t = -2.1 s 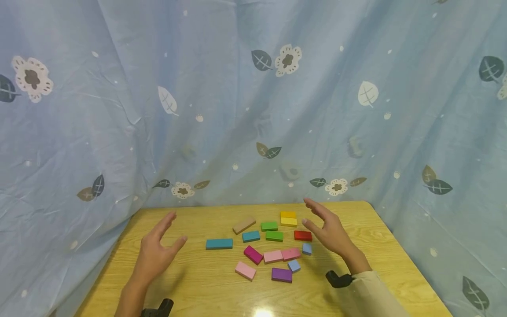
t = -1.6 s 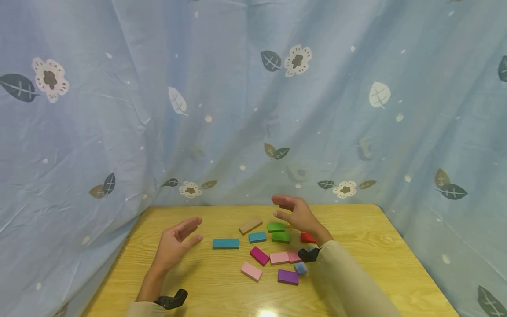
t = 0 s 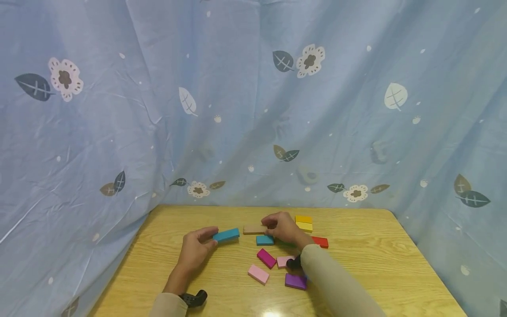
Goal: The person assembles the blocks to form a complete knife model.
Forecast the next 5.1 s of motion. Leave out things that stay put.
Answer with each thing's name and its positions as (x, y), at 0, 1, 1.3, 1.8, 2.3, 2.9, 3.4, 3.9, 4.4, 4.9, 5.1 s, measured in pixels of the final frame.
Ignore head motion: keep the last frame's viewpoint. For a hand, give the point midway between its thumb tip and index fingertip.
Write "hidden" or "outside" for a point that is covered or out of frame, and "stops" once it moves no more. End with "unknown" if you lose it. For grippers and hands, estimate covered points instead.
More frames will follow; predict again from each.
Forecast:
long blue block: (227, 235) (238, 245) stops
long tan wooden block: (256, 230) (266, 248) (265, 247) stops
green block: hidden hidden hidden hidden hidden (294, 240) (297, 240) (293, 236) (286, 240) stops
short teal block: (265, 240) (275, 258) stops
purple block: (295, 282) (300, 301) stops
light pink block: (284, 262) (289, 270) stops
left hand: (218, 238) (230, 243) stops
right hand: (264, 229) (275, 249) (274, 248) (272, 246) (272, 245) (296, 235) (302, 238) (299, 236) (292, 241) (292, 247) (291, 247)

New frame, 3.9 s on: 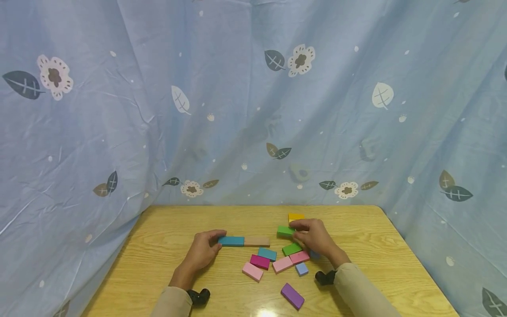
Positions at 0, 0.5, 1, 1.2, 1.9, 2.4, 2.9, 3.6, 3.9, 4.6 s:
green block: (286, 232) (279, 237) (279, 241) stops
right hand: (292, 233) (285, 238) (285, 243) (284, 244) (284, 244) (284, 244) (283, 244) (284, 241) (299, 229) (319, 236)

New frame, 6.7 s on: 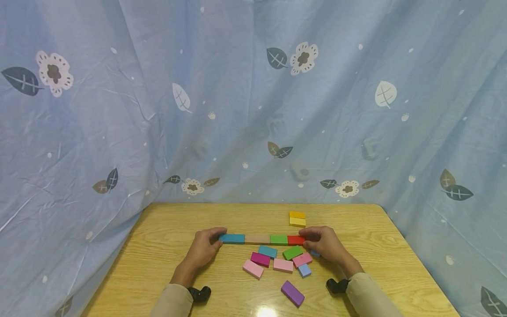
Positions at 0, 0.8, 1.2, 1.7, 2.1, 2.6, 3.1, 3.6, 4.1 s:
yellow block: (298, 222) (298, 222) (298, 222) (297, 222) (299, 224) (300, 224) (319, 233) (316, 238) (314, 240)
right hand: (303, 240) (302, 241) (304, 233) (305, 226) (309, 225) (308, 226) (327, 233) (323, 239) (321, 240)

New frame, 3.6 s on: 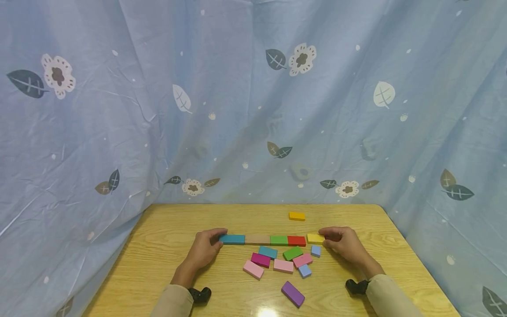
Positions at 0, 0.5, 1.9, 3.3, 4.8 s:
right hand: (323, 239) (321, 240) (320, 242) (276, 253) (276, 252)

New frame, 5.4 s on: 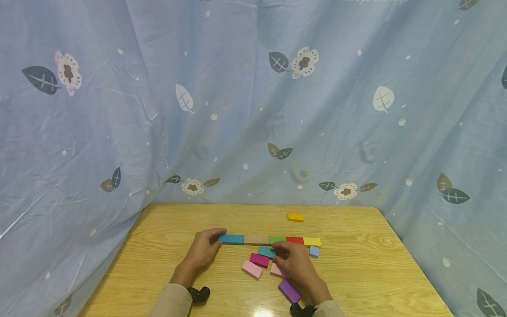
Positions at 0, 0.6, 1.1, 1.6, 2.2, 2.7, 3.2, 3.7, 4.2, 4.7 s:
short teal block: (268, 253) (280, 251) (279, 250) stops
magenta block: (259, 261) (259, 261) (259, 261) (259, 261) (259, 261) (259, 261) (259, 261) (259, 261) (259, 259) (260, 250)
rose pink block: hidden (297, 268) (304, 259) stops
right hand: (273, 254) (286, 251) (286, 252) (282, 254) (282, 253) (281, 252) (274, 255) (268, 259) (264, 261) (265, 250)

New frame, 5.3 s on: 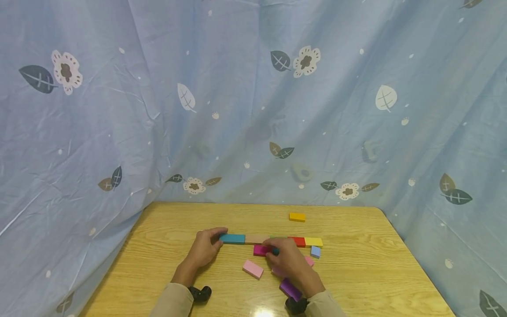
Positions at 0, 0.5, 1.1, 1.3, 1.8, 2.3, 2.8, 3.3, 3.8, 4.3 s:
purple block: (290, 290) (290, 290) (290, 290) (290, 290) (290, 290) (290, 290) (290, 290) (291, 288) (290, 281) (272, 251)
right hand: (265, 252) (266, 251) (266, 249) (268, 249) (294, 259) (311, 271) (305, 288) (296, 293) (296, 284) (279, 254)

